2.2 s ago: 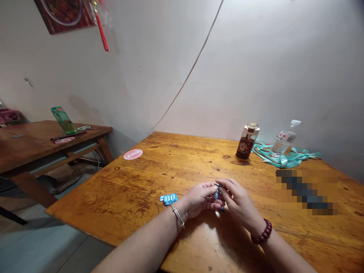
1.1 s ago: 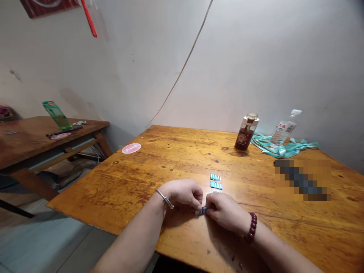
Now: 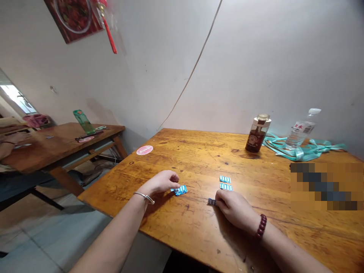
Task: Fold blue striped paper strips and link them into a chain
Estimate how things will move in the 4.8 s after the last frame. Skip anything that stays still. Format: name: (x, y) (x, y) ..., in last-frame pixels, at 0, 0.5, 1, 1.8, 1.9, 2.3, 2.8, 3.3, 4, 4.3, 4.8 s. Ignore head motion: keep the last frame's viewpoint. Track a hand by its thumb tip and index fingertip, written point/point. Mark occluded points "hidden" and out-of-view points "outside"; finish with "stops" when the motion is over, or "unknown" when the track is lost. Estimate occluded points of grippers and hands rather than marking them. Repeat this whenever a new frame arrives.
blue striped paper strip: (212, 202) (212, 201) (212, 202) (226, 172) (225, 172) (221, 172) (224, 173) (222, 173) (224, 175) (225, 172) (223, 169)
bunch of blue striped paper strips: (181, 189) (182, 188) (180, 180) (216, 176) (215, 176) (214, 177) (214, 178) (212, 180) (211, 177) (210, 180) (206, 175)
left hand: (180, 185)/(179, 182) (182, 194)/(184, 188) (182, 183)/(180, 179) (214, 170)/(221, 168) (213, 170)/(221, 169) (213, 170)/(221, 170) (215, 171)/(221, 171) (222, 174)/(223, 180) (222, 175)/(224, 180) (219, 172)/(219, 177) (213, 168)/(214, 173)
right hand: (219, 199)/(220, 206) (219, 198)/(221, 206) (219, 199)/(220, 206) (230, 177)/(230, 180) (229, 176)/(229, 177) (228, 178)/(223, 177) (227, 178)/(226, 170) (227, 179)/(223, 172) (229, 178)/(227, 180) (234, 175)/(233, 178) (227, 170)/(229, 172)

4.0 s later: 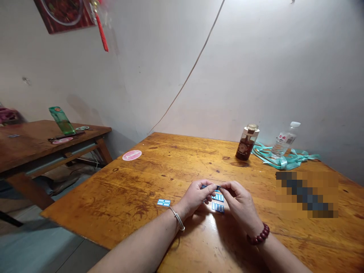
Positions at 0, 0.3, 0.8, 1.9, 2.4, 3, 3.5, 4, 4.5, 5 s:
blue striped paper strip: (218, 187) (219, 185) (216, 179) stops
bunch of blue striped paper strips: (204, 189) (203, 191) (199, 186) (199, 187) (205, 193) (210, 195) (211, 195) (211, 194) (209, 197) (207, 191)
blue striped paper strip: hidden hidden hidden hidden hidden hidden hidden hidden (218, 194) (212, 201)
left hand: (215, 186)/(217, 191) (211, 182)/(212, 187) (206, 178)/(207, 183) (207, 179)/(207, 183) (202, 175)/(212, 180) (212, 187)/(219, 183) (212, 186)/(218, 183) (210, 185)/(216, 182) (212, 190)/(217, 182) (213, 192)/(211, 180)
right hand: (222, 189)/(220, 191) (227, 186)/(226, 188) (219, 179)/(221, 181) (220, 177)/(220, 175) (213, 199)/(209, 193) (216, 198)/(213, 199) (216, 199)/(212, 195) (218, 196)/(217, 199) (219, 194)/(216, 195) (213, 200)/(217, 205)

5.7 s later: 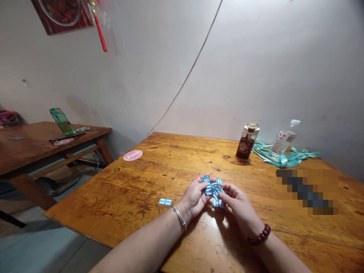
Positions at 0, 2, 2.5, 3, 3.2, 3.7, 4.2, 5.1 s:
bunch of blue striped paper strips: (208, 187) (208, 190) (207, 195) (207, 201) (208, 201) (198, 198) (198, 210) (197, 205)
blue striped paper strip: (218, 190) (223, 191) (222, 189) (219, 192) (222, 192) (209, 209) (202, 226) (206, 217)
left hand: (210, 183)/(209, 175) (222, 189)/(222, 191) (219, 187)/(218, 193) (220, 192)/(217, 197) (221, 191)/(218, 198) (208, 209)/(207, 208) (203, 224)/(203, 222) (202, 222)/(203, 217)
right hand: (219, 192)/(218, 187) (224, 191)/(220, 191) (223, 190)/(217, 182) (222, 193)/(217, 186) (225, 190)/(224, 190) (214, 206)/(214, 211) (211, 222)/(207, 224) (209, 215)/(208, 221)

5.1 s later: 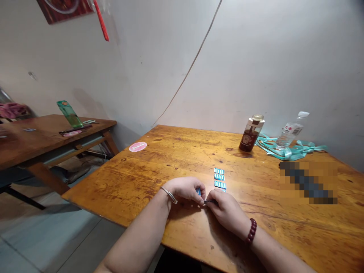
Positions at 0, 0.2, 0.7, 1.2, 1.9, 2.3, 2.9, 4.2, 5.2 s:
bunch of blue striped paper strips: (199, 192) (199, 193) (199, 192) (200, 193) (201, 186) (205, 179) (205, 179) (210, 180) (209, 182)
blue striped paper strip: (207, 202) (209, 202) (206, 203) (206, 204) (208, 197) (214, 183) (206, 195) (220, 178) (224, 177)
left hand: (204, 206)/(204, 202) (203, 207)/(203, 203) (203, 208)/(204, 203) (205, 208)/(204, 203) (211, 191)/(208, 195) (206, 168)/(211, 169) (210, 179)/(208, 169) (210, 172)/(215, 174) (214, 175)/(211, 175)
right hand: (210, 201)/(210, 206) (211, 203)/(207, 202) (212, 202)/(210, 206) (211, 202)/(209, 205) (212, 200)/(211, 204) (217, 184)/(213, 180) (208, 195)/(205, 199) (221, 180)/(217, 181) (224, 178)/(221, 178)

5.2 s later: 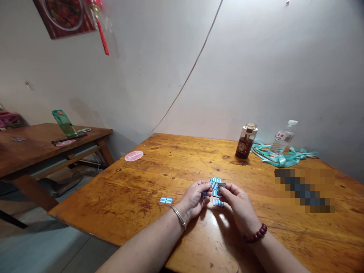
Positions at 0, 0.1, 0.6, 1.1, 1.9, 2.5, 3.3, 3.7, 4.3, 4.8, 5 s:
bunch of blue striped paper strips: (206, 193) (205, 196) (206, 196) (207, 197) (207, 194) (218, 204) (205, 183) (200, 177) stops
blue striped paper strip: (222, 187) (223, 185) (226, 183) (223, 184) (221, 188) (219, 193) (226, 179) (215, 178) stops
left hand: (211, 185)/(209, 185) (213, 188)/(211, 188) (215, 189)/(212, 189) (215, 190)/(213, 189) (219, 193)/(218, 195) (220, 199)/(216, 201) (207, 181)/(206, 183) (200, 174)/(199, 177) stops
right hand: (222, 187)/(219, 188) (223, 187)/(220, 187) (226, 185)/(223, 184) (224, 186)/(221, 186) (219, 192)/(220, 189) (222, 189)/(225, 194) (228, 179)/(229, 180) (217, 176)/(218, 177) (224, 173)/(221, 172) (220, 181)/(217, 178) (221, 182)/(220, 180)

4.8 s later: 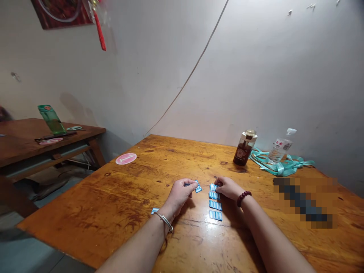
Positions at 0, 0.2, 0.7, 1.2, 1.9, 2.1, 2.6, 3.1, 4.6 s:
bunch of blue striped paper strips: (197, 187) (198, 186) (197, 186) (197, 187) (198, 188) (197, 187) (196, 188) (197, 187) (212, 201)
left hand: (199, 183)/(197, 186) (199, 183)/(198, 186) (199, 183)/(198, 186) (199, 183)/(198, 186) (200, 188)/(199, 186) (199, 189)/(197, 187) (201, 189)/(198, 185) (201, 190)/(198, 185) (215, 202)/(213, 204)
right hand: (218, 190)/(215, 187) (219, 191)/(218, 189) (219, 188)/(218, 188) (217, 186)/(218, 188) (217, 189)/(215, 189) (217, 189)/(215, 189) (226, 172)/(226, 176) (229, 189)/(229, 194) (217, 200)/(213, 200)

